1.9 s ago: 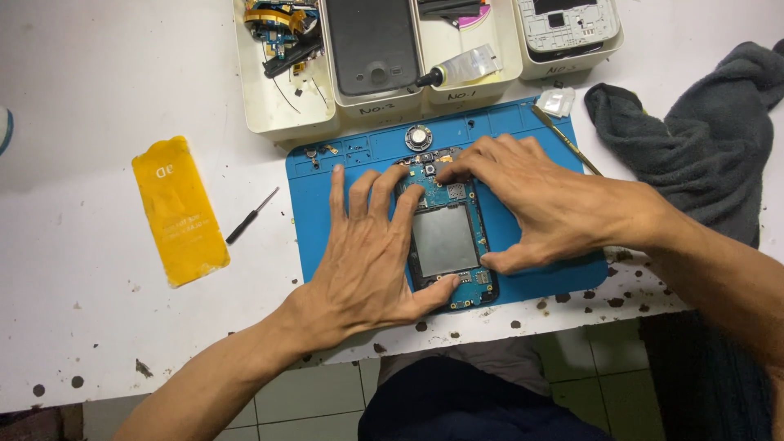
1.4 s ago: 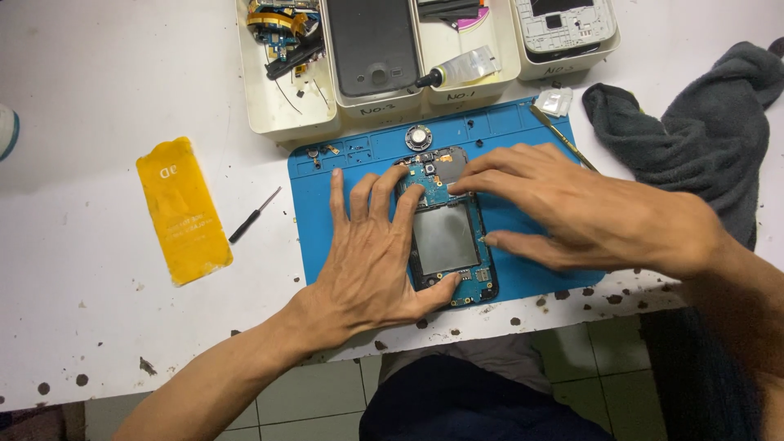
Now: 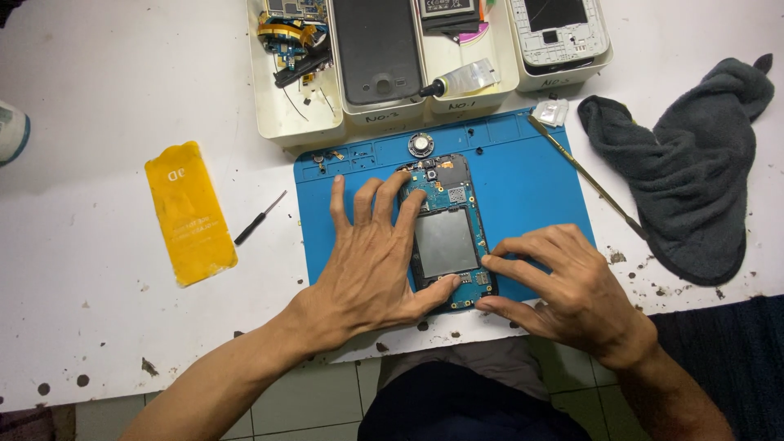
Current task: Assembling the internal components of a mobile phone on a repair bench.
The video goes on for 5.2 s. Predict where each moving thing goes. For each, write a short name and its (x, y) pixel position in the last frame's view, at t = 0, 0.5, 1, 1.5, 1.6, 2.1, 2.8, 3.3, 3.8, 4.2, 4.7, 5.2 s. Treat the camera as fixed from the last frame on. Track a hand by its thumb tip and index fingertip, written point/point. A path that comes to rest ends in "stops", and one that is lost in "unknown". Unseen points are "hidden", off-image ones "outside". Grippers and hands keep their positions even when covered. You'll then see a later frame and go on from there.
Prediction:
left hand: (458, 283)/(421, 195) (457, 283)/(420, 195) (457, 282)/(421, 200) (442, 307)/(444, 285) (443, 309)/(445, 285) (456, 330)/(451, 296) (476, 350)/(448, 304) (491, 342)/(466, 293) (489, 348)/(465, 292) (421, 263)/(412, 204) (412, 252)/(413, 205) (408, 258)/(415, 203)
right hand: (478, 305)/(487, 263) (479, 303)/(484, 271) (479, 308)/(481, 286) (479, 309)/(480, 286) (481, 308)/(483, 293) (481, 311)/(479, 289) (480, 311)/(479, 280) (483, 307)/(478, 279) (485, 276)/(476, 239) (463, 249)/(444, 207) (445, 248)/(462, 213) (445, 250)/(436, 204)

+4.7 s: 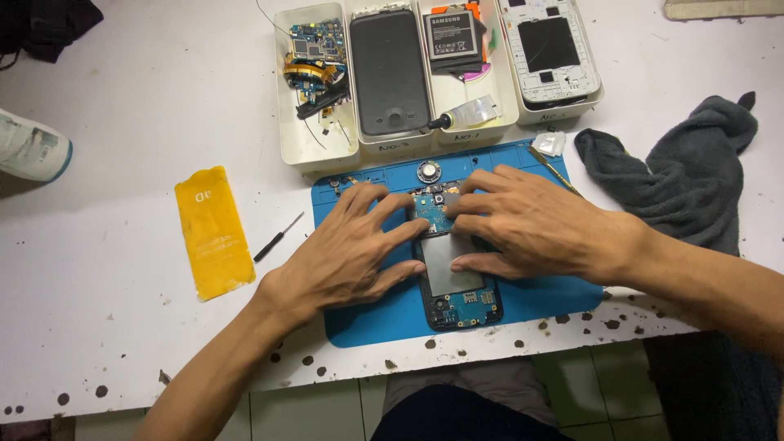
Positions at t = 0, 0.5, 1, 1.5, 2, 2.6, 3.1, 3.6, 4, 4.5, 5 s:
left hand: (423, 269)/(425, 225) (419, 275)/(426, 223) (418, 275)/(424, 220) (418, 277)/(424, 222) (418, 276)/(424, 223) (406, 255)/(417, 211) stops
right hand: (454, 267)/(470, 233) (454, 268)/(445, 224) (457, 272)/(447, 226) (461, 242)/(444, 199) (460, 242)/(441, 196) (467, 254)/(445, 213) stops

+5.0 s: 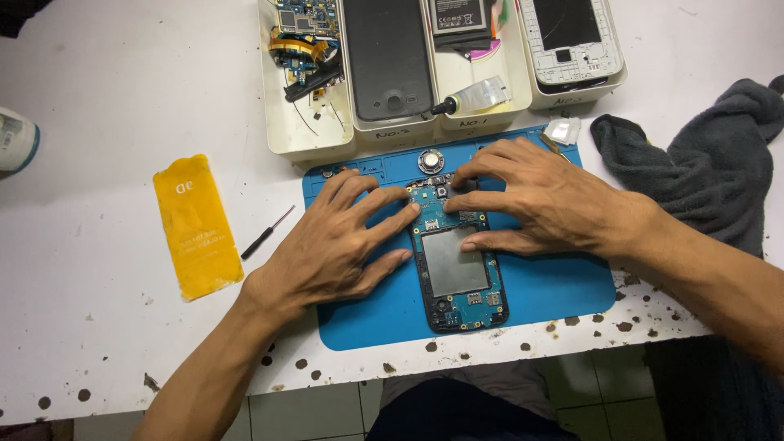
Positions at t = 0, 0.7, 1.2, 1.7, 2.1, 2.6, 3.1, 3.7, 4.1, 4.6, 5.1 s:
left hand: (410, 257)/(418, 209) (369, 230)/(416, 205) (384, 210)/(387, 193) (385, 226)/(409, 203) (384, 227)/(412, 203) (388, 231)/(420, 207) (385, 232)/(421, 209) (389, 229)/(426, 209) (380, 230)/(426, 209) (365, 236)/(429, 219) (371, 235)/(432, 221)
right hand: (467, 251)/(446, 207) (467, 249)/(446, 208) (476, 236)/(452, 199) (477, 238)/(459, 214) (474, 241)/(460, 213) (473, 247)/(455, 209) (469, 242)/(454, 197) (466, 246)/(443, 190) (479, 249)/(451, 200) (478, 255)/(455, 214) (513, 226)/(479, 215)

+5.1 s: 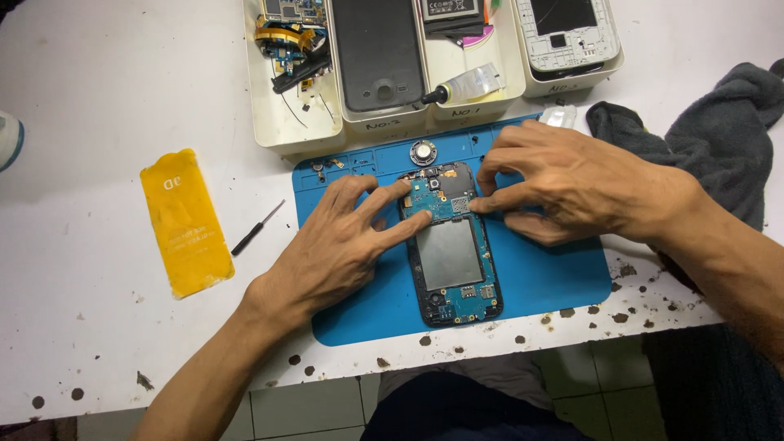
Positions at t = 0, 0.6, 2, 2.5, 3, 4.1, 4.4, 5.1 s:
left hand: (364, 229)/(425, 214) (375, 228)/(425, 212) (371, 221)/(429, 204) (463, 343)/(458, 314) (442, 332)/(433, 322) (457, 338)/(462, 315) (486, 349)/(474, 307) (506, 344)/(481, 308)
right hand: (508, 218)/(473, 208) (507, 239)/(476, 222) (500, 258)/(482, 242) (488, 285)/(493, 240) (493, 282)/(494, 249) (497, 275)/(486, 243) (503, 260)/(481, 247) (493, 282)/(488, 252)

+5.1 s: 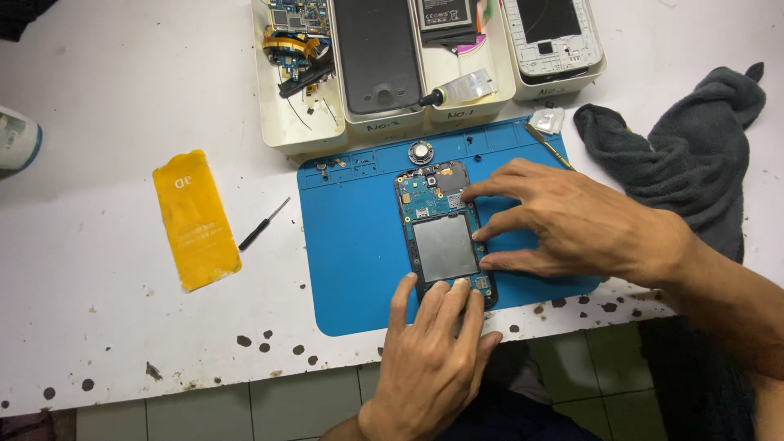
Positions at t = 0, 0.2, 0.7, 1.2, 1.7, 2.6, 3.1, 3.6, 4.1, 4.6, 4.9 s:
small black screwdriver: (263, 224) (263, 224) (263, 224) (263, 224) (263, 224) (263, 224) (263, 224) (263, 224) (272, 222) (282, 225) (335, 218)
long metal pry tool: (559, 157) (559, 157) (559, 157) (559, 157) (593, 180) (546, 206) (540, 208) (547, 217) stops
left hand: (499, 329)/(476, 296) (498, 327)/(476, 293) (426, 257)/(423, 210) (427, 254)/(422, 203) (433, 265)/(435, 203) (438, 267)/(440, 206) (438, 266)/(442, 206) (436, 263)/(438, 203) (265, 218)/(261, 208) (285, 234)/(279, 211) (335, 210)/(343, 176)
right hand: (487, 272)/(483, 244) (488, 270)/(483, 242) (494, 273)/(476, 247) (554, 138)/(545, 113) (572, 194)/(590, 185) (544, 206)/(540, 195) (524, 209)/(534, 185) (520, 165)/(529, 140) (522, 157)/(530, 117) (522, 147)/(533, 117) (485, 190)/(481, 161)

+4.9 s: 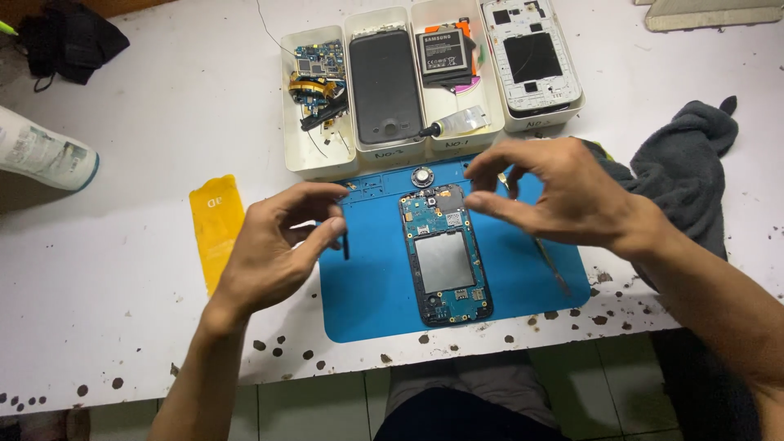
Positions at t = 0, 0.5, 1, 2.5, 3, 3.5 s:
small black screwdriver: (343, 230) (434, 166) (446, 172) (447, 170) (436, 173) (439, 174)
left hand: (343, 224)/(351, 196) (388, 165)/(385, 134) (413, 211)/(415, 189) (420, 215)/(420, 189) (422, 214)/(421, 188) (426, 221)/(420, 184)
right hand: (473, 208)/(469, 182) (447, 167)/(439, 161) (460, 173)/(453, 172) (461, 170)/(454, 168) (451, 174)/(442, 175) (452, 180)/(442, 165)

